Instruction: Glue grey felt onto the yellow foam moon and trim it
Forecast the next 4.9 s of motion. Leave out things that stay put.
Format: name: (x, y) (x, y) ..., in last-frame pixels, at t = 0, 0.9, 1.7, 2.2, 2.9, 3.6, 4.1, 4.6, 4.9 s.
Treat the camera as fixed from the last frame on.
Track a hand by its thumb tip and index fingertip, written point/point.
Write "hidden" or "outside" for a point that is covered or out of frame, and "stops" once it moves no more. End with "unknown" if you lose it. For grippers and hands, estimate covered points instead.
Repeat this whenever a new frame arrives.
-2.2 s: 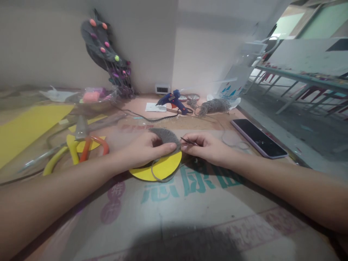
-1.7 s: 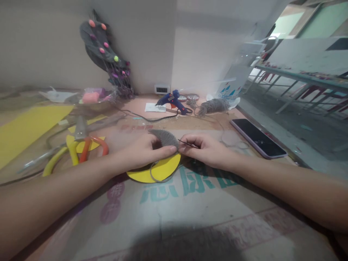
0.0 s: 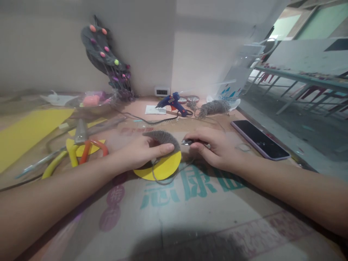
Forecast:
small thread snips: (192, 142) (188, 145) (187, 146) (190, 132) (189, 141) (194, 139) (190, 144) (187, 145) (186, 146)
left hand: (174, 147)/(173, 146) (173, 147)/(173, 149) (173, 146)/(170, 152) (176, 143)/(169, 152) (174, 147)/(169, 152) (173, 147)/(172, 147) (173, 147)/(173, 147) (175, 148)/(169, 153) (175, 149)/(172, 152)
right hand: (190, 145)/(184, 142) (189, 150)/(183, 145) (189, 147)/(183, 145) (179, 137)/(183, 144) (176, 151)/(180, 150) (191, 143)/(183, 137) (188, 146)/(182, 142) stops

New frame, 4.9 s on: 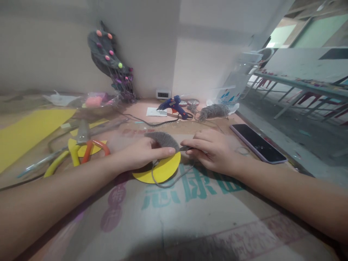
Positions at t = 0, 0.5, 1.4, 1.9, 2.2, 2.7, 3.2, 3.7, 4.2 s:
small thread snips: (187, 149) (187, 149) (186, 149) (192, 143) (189, 148) (189, 145) (190, 148) (192, 139) (187, 148)
left hand: (176, 151)/(173, 154) (174, 151)/(171, 153) (174, 151)/(172, 153) (174, 147)/(160, 157) (178, 149)/(173, 154) (175, 147)/(170, 155) (174, 151)/(172, 155) (175, 149)/(170, 154) (174, 148)/(161, 157)
right hand: (189, 151)/(182, 145) (188, 150)/(182, 147) (188, 151)/(182, 146) (188, 149)/(184, 141) (177, 152)/(181, 155) (180, 150)/(183, 155) (180, 153)/(182, 157) (190, 146)/(184, 140) (188, 151)/(183, 146)

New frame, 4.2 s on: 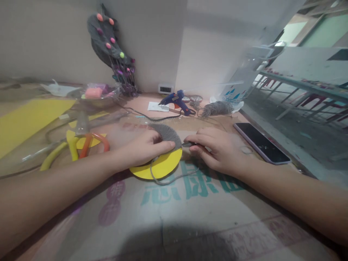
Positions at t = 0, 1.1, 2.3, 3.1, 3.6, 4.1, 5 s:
right hand: (191, 148)/(185, 143) (189, 149)/(185, 144) (181, 148)/(183, 152) (182, 147)/(185, 149) (183, 149)/(187, 152) (183, 151)/(186, 151) (179, 149)/(184, 154)

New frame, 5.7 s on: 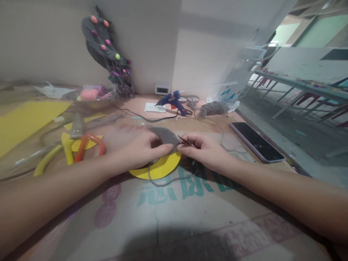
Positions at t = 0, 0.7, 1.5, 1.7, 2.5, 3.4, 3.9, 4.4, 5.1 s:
yellow foam moon wrapped with grey yarn: (160, 154) (159, 154) (160, 154) (159, 154) (158, 152) (156, 150) (154, 142) (155, 144) (155, 146)
small thread snips: (187, 142) (188, 141) (191, 142) (192, 138) (199, 126) (195, 127) stops
left hand: (172, 146)/(162, 156) (172, 145)/(166, 152) (172, 145)/(158, 156) (171, 144)/(165, 153) (171, 142)/(158, 151) (170, 138)/(158, 147) (166, 128)/(158, 137) (167, 131)/(157, 139) (168, 133)/(157, 143)
right hand: (175, 148)/(180, 152) (178, 149)/(181, 151) (177, 153)/(182, 152) (182, 144)/(178, 144) (188, 129)/(186, 138) (193, 156)/(192, 158) (206, 156)/(222, 164) (207, 147)/(209, 162) (236, 180)/(225, 201)

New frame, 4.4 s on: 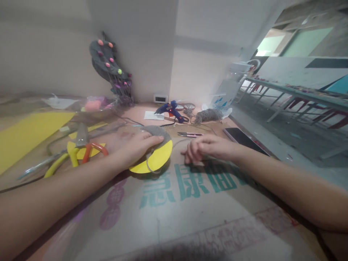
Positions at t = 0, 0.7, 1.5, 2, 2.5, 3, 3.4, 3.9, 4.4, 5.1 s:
yellow foam moon wrapped with grey yarn: (154, 150) (155, 152) (160, 152) (161, 152) (162, 152) (161, 152) (158, 153) stops
left hand: (165, 138)/(157, 145) (166, 140)/(156, 149) (171, 143)/(161, 153) (170, 144)/(163, 152) (168, 143)/(161, 152) (171, 146)/(162, 154) (170, 147)/(166, 154) (170, 146)/(166, 151) (168, 147)/(161, 154) (170, 149)/(163, 156)
right hand: (200, 152)/(203, 165) (224, 179)/(217, 199) (171, 145)/(174, 151) (171, 145)/(175, 149) (173, 146)/(175, 148) (173, 144)/(177, 150) (172, 146)/(173, 150) (171, 148)/(174, 152) (172, 145)/(174, 149) (170, 149)/(172, 151)

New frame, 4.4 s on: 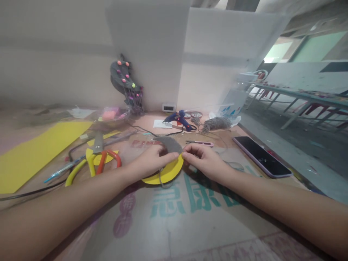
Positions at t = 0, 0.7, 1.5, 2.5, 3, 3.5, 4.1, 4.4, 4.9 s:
yellow foam moon wrapped with grey yarn: (166, 162) (166, 163) (166, 164) (167, 164) (166, 163) (166, 164) (166, 167) stops
small thread snips: (200, 143) (200, 143) (200, 143) (196, 143) (195, 143) (203, 126) (191, 159) (189, 162) (188, 163)
left hand: (177, 156)/(170, 162) (178, 157)/(172, 164) (178, 156)/(169, 165) (178, 156)/(174, 163) (177, 155)/(168, 163) (178, 156)/(170, 164) (180, 160)/(168, 168) (180, 161)/(168, 169) (180, 163)/(173, 170)
right hand: (181, 154)/(183, 158) (179, 157)/(181, 160) (180, 158)/(181, 160) (185, 147)/(185, 149) (198, 142)/(193, 142) (206, 129)/(202, 129) (194, 162)/(189, 157) (191, 166)/(187, 159) (191, 167)/(188, 160)

